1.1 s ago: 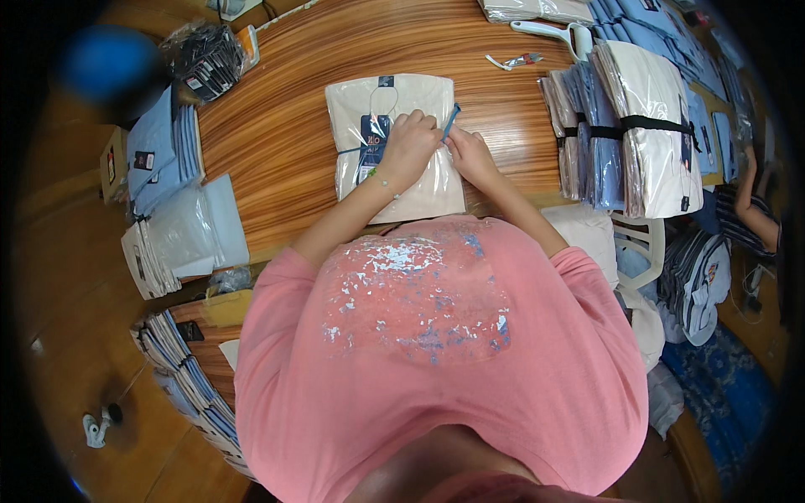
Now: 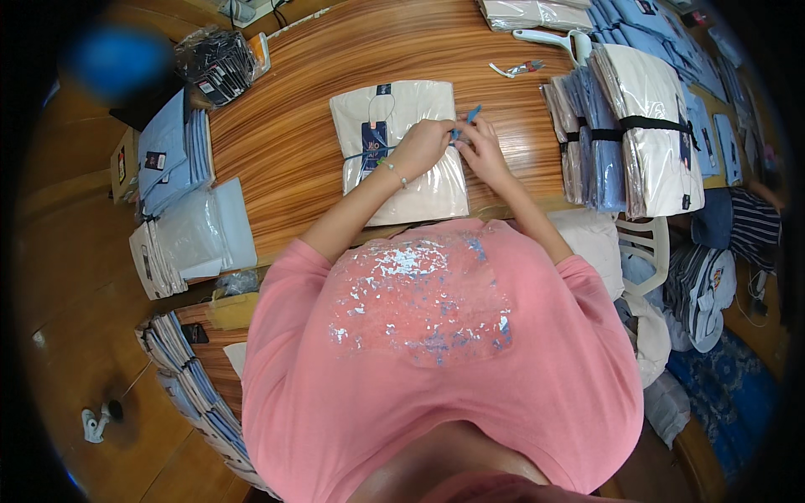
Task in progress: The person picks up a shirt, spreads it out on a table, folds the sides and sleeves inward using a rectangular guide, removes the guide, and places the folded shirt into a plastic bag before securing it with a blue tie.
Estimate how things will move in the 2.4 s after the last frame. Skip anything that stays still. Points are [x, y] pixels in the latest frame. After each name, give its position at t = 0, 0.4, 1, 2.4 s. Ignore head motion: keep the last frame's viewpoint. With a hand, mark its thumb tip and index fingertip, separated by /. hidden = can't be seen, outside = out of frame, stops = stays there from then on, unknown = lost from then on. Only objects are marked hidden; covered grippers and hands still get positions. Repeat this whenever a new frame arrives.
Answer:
blue fabric tie: [455, 135] [453, 140] [462, 152] [466, 138]
left hand: [449, 135]/[448, 134] [446, 133]/[450, 131] [456, 137]/[460, 134] [454, 163]/[442, 122]
right hand: [457, 140]/[455, 132] [458, 167]/[461, 162] [460, 139]/[450, 135] [470, 138]/[469, 129]

